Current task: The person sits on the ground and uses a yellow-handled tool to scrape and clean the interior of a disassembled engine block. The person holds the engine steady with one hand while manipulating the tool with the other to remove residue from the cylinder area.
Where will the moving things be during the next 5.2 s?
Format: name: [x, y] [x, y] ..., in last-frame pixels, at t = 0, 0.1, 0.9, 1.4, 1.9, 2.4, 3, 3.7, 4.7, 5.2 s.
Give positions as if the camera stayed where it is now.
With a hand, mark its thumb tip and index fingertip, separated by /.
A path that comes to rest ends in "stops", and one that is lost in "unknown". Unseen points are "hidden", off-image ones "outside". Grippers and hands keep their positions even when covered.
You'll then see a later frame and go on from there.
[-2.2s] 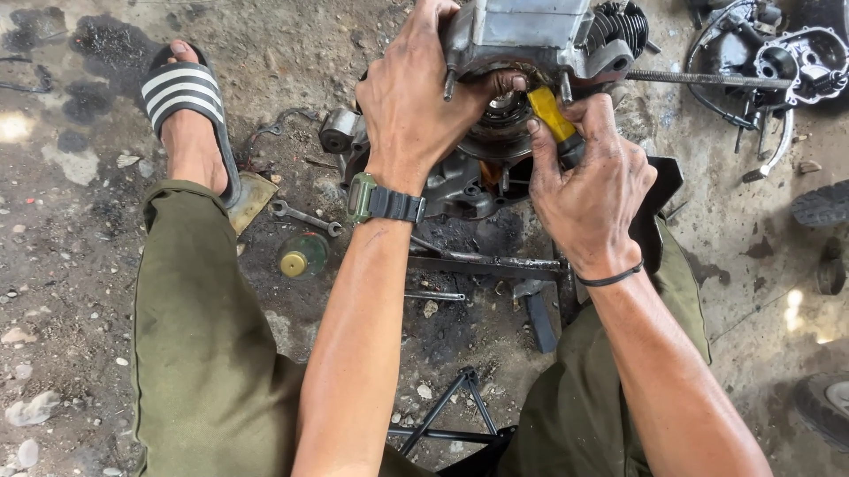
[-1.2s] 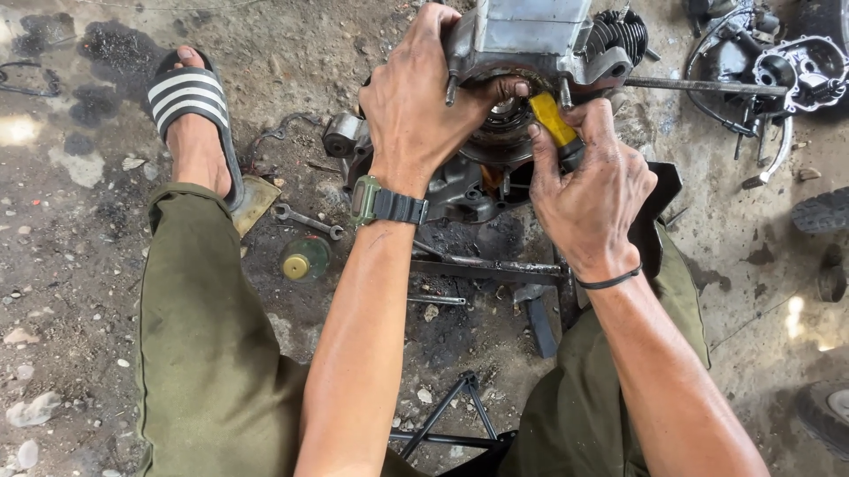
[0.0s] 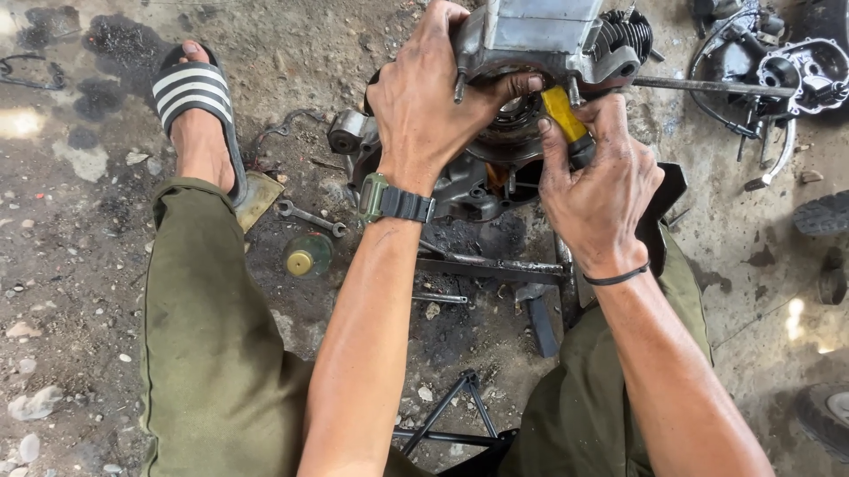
yellow utility knife: [565, 117] [562, 117] [555, 118] [551, 116] [549, 119] [553, 119] [550, 120] stops
left hand: [539, 72]/[461, 36] [540, 89]/[465, 28] [532, 83]/[465, 30] [523, 75]/[461, 33] [517, 82]/[468, 32] [524, 74]/[464, 35] [523, 83]/[464, 31] [524, 82]/[466, 33] [508, 85]/[469, 26] [508, 76]/[465, 32]
right hand: [546, 117]/[577, 126] [542, 120]/[577, 130] [537, 122]/[573, 125] [528, 121]/[569, 125] [529, 123]/[570, 126] [530, 121]/[571, 125] [525, 122]/[571, 117] [530, 124]/[571, 124] [522, 119]/[567, 103] [526, 121]/[566, 124]

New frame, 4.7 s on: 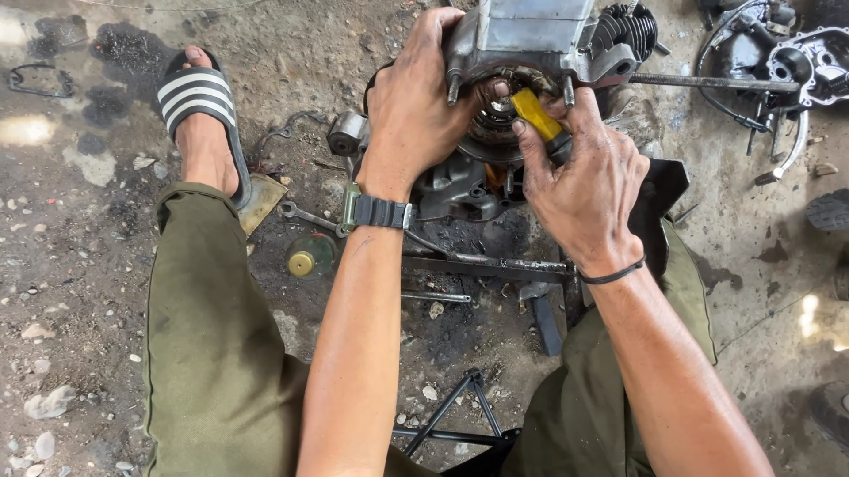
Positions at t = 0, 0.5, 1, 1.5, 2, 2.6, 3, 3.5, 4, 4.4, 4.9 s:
yellow utility knife: [539, 118] [540, 119] [542, 118] [542, 118] [539, 117] [555, 118] [589, 171] [626, 262] [648, 181] [585, 140] [592, 118]
left hand: [503, 85]/[462, 27] [502, 76]/[457, 33] [512, 84]/[460, 34] [500, 73]/[455, 27] [502, 77]/[460, 33] [531, 80]/[455, 30] [511, 71]/outside [540, 85]/[452, 22] [511, 107]/[463, 27] [508, 113]/[454, 6] [527, 110]/[454, 42]
right hand: [516, 119]/[562, 102] [520, 121]/[562, 122] [522, 125]/[559, 109] [523, 122]/[578, 95] [520, 122]/[563, 101] [539, 121]/[570, 127] [573, 174]/[610, 134] [620, 270]/[606, 218] [631, 196]/[647, 169] [576, 152]/[594, 137] [581, 134]/[610, 101]

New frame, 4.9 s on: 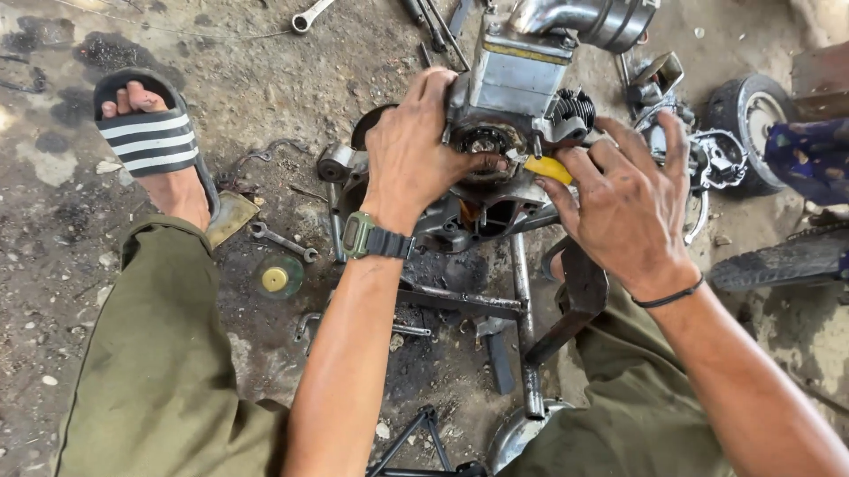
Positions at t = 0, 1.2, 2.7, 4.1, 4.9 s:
yellow utility knife: [552, 170] [541, 167] [538, 170] stops
left hand: [501, 157]/[446, 95] [501, 136]/[466, 85] [492, 131]/[467, 68] [503, 126]/[468, 59] [493, 126]/[464, 73]
right hand: [543, 182]/[566, 158] [531, 178]/[551, 156] [527, 184]/[549, 155] [518, 175]/[557, 175] [515, 176]/[544, 149]

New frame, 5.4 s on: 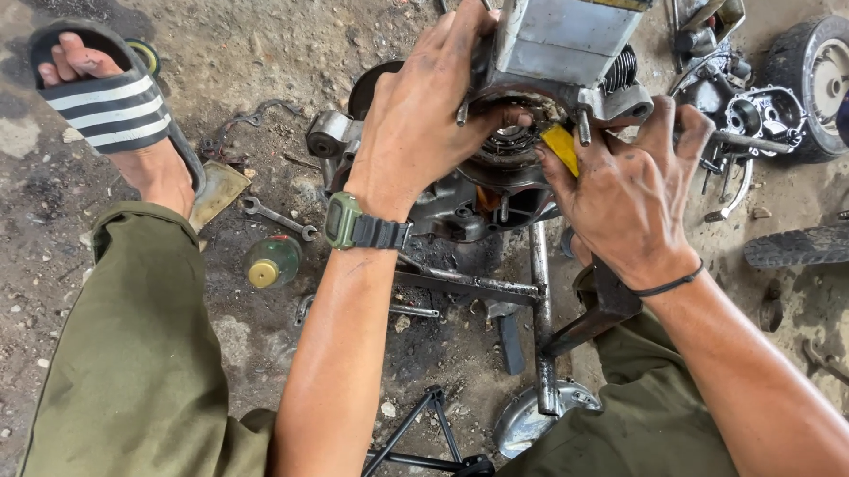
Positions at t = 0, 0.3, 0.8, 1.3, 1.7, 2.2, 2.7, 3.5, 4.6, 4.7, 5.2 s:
yellow utility knife: [561, 148] [560, 148] [563, 152] [567, 151] [565, 146] [572, 150] [568, 145] [569, 143] [563, 131] [563, 134] [560, 138]
left hand: [525, 109]/outside [522, 101]/outside [515, 102]/[486, 19] [533, 107]/[489, 14] [531, 100]/[488, 2] [546, 111]/[491, 15] [538, 104]/[481, 22] [539, 107]/[482, 32] [542, 96]/[483, 16] [539, 96]/[482, 28] [543, 102]/[483, 36]
right hand: [541, 161]/[573, 111] [544, 158]/[594, 169] [545, 160]/[587, 165] [549, 163]/[586, 106] [548, 159]/[587, 158] [554, 159]/[591, 148] [553, 159]/[587, 135] [552, 153]/[591, 164] [544, 135]/[587, 185] [541, 140]/[586, 196] [539, 141]/[587, 181]

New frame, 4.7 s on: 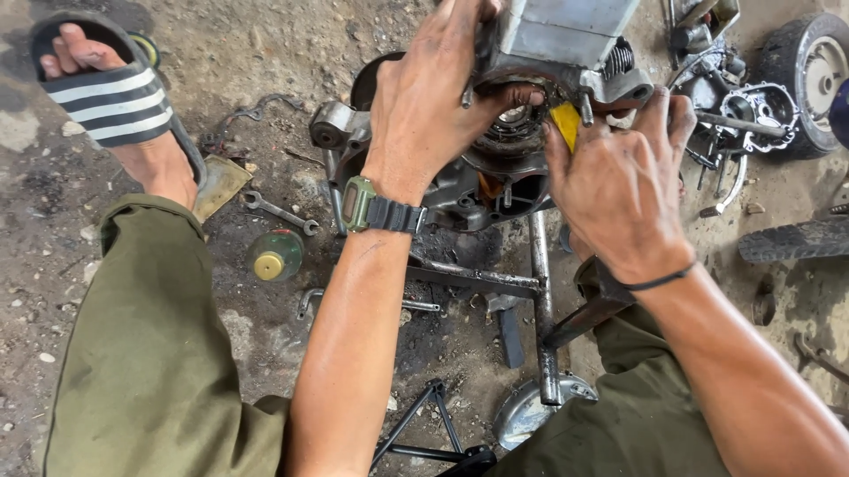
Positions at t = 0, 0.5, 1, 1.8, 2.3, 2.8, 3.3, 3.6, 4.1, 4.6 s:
yellow utility knife: [566, 126] [563, 131] [562, 126] [556, 123] [619, 148] [637, 203] [733, 256] [615, 318] [600, 330] [639, 381]
metal engine block on stand: [515, 114] [516, 118] [515, 111] [514, 111] [517, 108] [515, 105] [514, 113] [512, 111] [509, 131] [535, 172]
left hand: [544, 88]/[489, 20] [549, 93]/[490, 28] [535, 94]/[486, 8] [537, 90]/[489, 13] [552, 82]/[491, 17] [524, 91]/[491, 11] [528, 86]/[501, 8] [513, 70]/[493, 8] [474, 88]/[493, 23] [546, 128]/[528, 53]
right hand: [544, 132]/[588, 188] [542, 134]/[588, 173] [543, 138]/[587, 158] [537, 123]/[580, 151] [590, 150]/[632, 153] [622, 219]/[635, 201] [704, 250]/[725, 232] [625, 297]/[608, 310] [610, 316]/[592, 328] [627, 378]/[610, 359]

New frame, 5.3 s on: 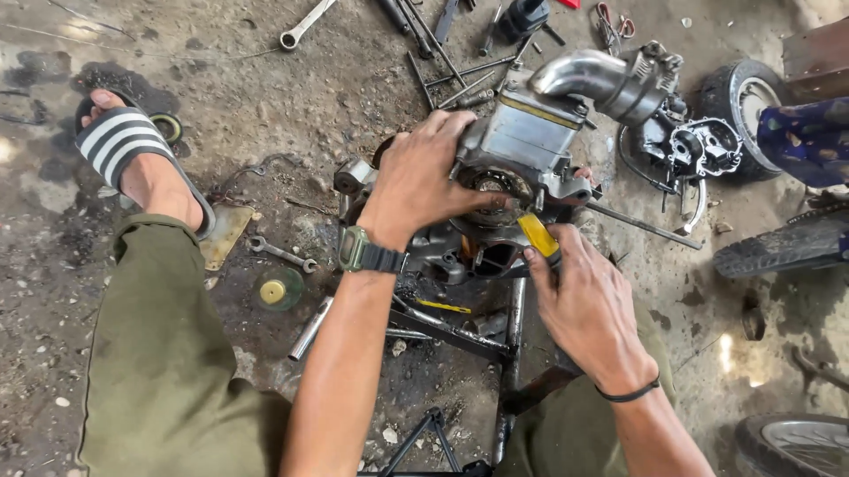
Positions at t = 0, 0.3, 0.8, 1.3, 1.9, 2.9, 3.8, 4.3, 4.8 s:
yellow utility knife: [539, 237] [558, 230] [553, 220] [541, 220] [546, 215] [544, 217] [541, 214] [525, 207] [561, 224]
left hand: [501, 201]/[477, 121] [504, 201]/[484, 114] [511, 203]/[486, 118] [514, 199]/[481, 110] [532, 187]/[481, 118] [528, 191]/[481, 113] [521, 210]/[479, 106] [497, 199]/[483, 105] [504, 194]/[498, 106]
right hand: [532, 252]/[543, 239] [557, 233]/[549, 231] [556, 225]/[544, 229] [546, 228]/[542, 247] [541, 226]/[549, 231] [534, 228]/[547, 240] [532, 228]/[550, 236] [520, 217]/[535, 216] [545, 219]/[548, 232]

